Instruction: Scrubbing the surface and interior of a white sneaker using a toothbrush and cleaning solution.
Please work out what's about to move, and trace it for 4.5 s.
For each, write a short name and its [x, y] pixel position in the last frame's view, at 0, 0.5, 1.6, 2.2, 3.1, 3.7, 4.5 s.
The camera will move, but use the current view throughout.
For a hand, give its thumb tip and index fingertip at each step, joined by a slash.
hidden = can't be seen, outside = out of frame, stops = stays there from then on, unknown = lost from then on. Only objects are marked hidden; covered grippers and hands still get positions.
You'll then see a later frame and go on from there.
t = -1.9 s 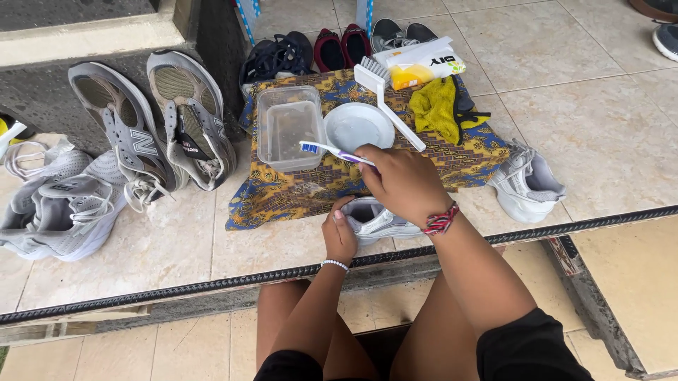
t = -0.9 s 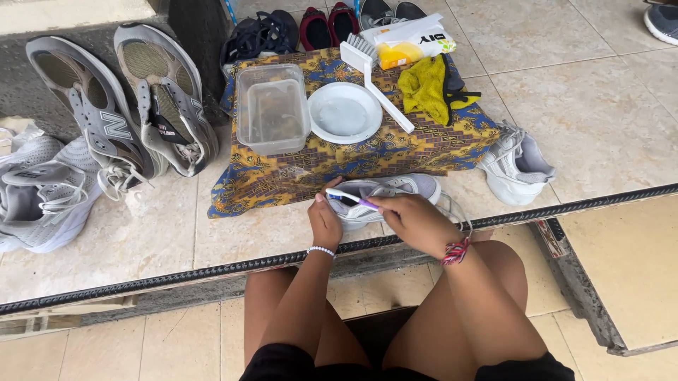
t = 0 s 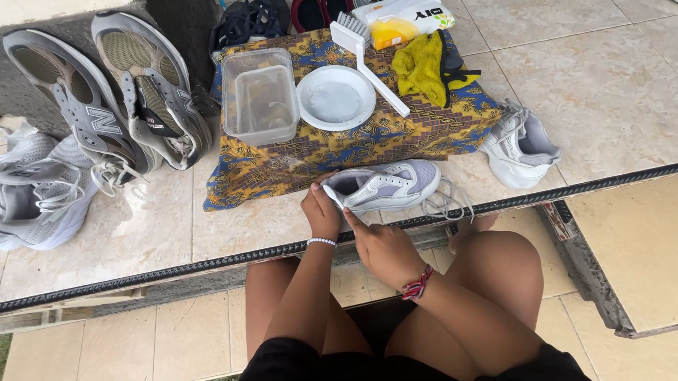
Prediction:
purple and white toothbrush: [347, 215] [349, 207] [369, 206] [370, 211] [362, 190] [345, 200] [347, 199]
left hand: [311, 185]/[337, 177] [316, 182]/[334, 178] [315, 184]/[333, 173] [314, 187]/[331, 173] [323, 185]/[335, 174] [322, 186]/[336, 178] [319, 191]/[332, 196]
right hand: [361, 234]/[345, 210] [357, 227]/[345, 201] [378, 212]/[362, 203] [385, 213]/[364, 203] [371, 202]/[359, 185] [354, 210]/[341, 189] [357, 211]/[343, 193]

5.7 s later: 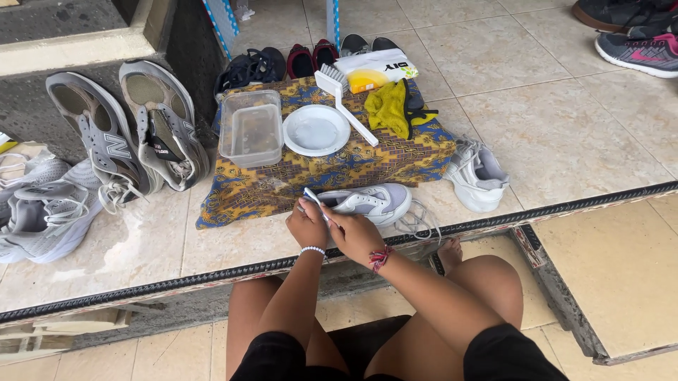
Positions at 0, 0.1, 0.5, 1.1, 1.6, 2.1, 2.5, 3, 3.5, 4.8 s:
purple and white toothbrush: [328, 215] [327, 223] [332, 222] [326, 225] [327, 213] [325, 230] [327, 234] [324, 217] [325, 213] [329, 223]
left hand: [304, 199]/[314, 208] [304, 200]/[316, 209] [312, 199]/[320, 207] [304, 205]/[317, 216] [309, 202]/[317, 194] [306, 200]/[320, 203] [303, 200]/[321, 201] [305, 200]/[321, 207] [307, 201]/[319, 208] [308, 204]/[321, 198]
right hand: [334, 223]/[320, 207] [334, 233]/[322, 216] [340, 230]/[329, 209] [334, 231]/[324, 209] [331, 222]/[323, 200] [331, 238]/[322, 212] [335, 245]/[324, 218] [329, 229]/[320, 206] [333, 224]/[321, 201] [338, 231]/[329, 210]

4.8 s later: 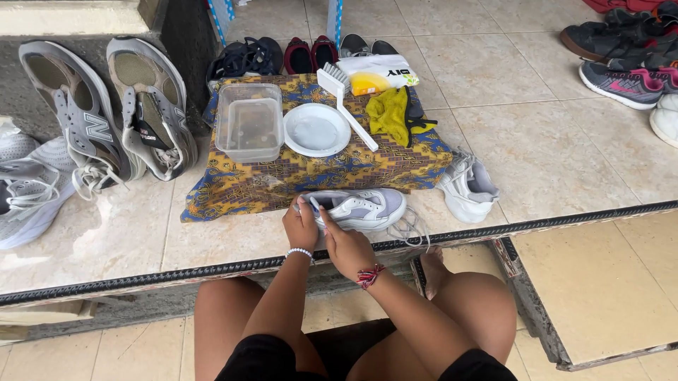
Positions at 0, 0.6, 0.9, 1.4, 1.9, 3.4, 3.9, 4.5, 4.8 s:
purple and white toothbrush: [322, 222] [328, 222] [329, 227] [329, 225] [325, 221] [328, 231] [330, 205] [325, 219] [323, 227]
right hand: [332, 231]/[322, 209] [339, 238]/[327, 211] [340, 241]/[327, 215] [337, 237]/[326, 213] [335, 232]/[322, 208] [332, 248]/[322, 219] [332, 217]/[325, 192] [329, 230]/[319, 204] [327, 243]/[316, 214]

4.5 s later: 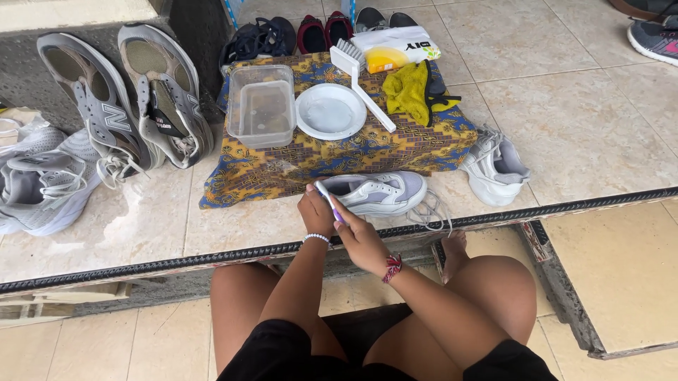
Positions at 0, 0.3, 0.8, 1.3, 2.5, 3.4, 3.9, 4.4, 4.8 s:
purple and white toothbrush: [337, 213] [334, 221] [348, 195] [342, 215] [367, 94] [371, 293] stops
yellow and grey cloth: [414, 93] [414, 93] [414, 93] [414, 93] [414, 93] [415, 95] [416, 99] [431, 106] [459, 138]
left hand: [307, 187]/[327, 188] [307, 186]/[329, 181] [305, 189]/[326, 180] [305, 191]/[327, 183] [310, 194]/[327, 186] [309, 192]/[326, 184] [308, 194]/[327, 185] [309, 193]/[323, 181] [384, 197]/[362, 191]
right hand: [343, 222]/[332, 195] [340, 236]/[329, 206] [349, 209]/[341, 180] [346, 233]/[337, 201] [373, 127]/[370, 115] [417, 136]/[425, 135] [421, 146]/[426, 141] [471, 122]/[460, 123] [524, 150]/[517, 144]

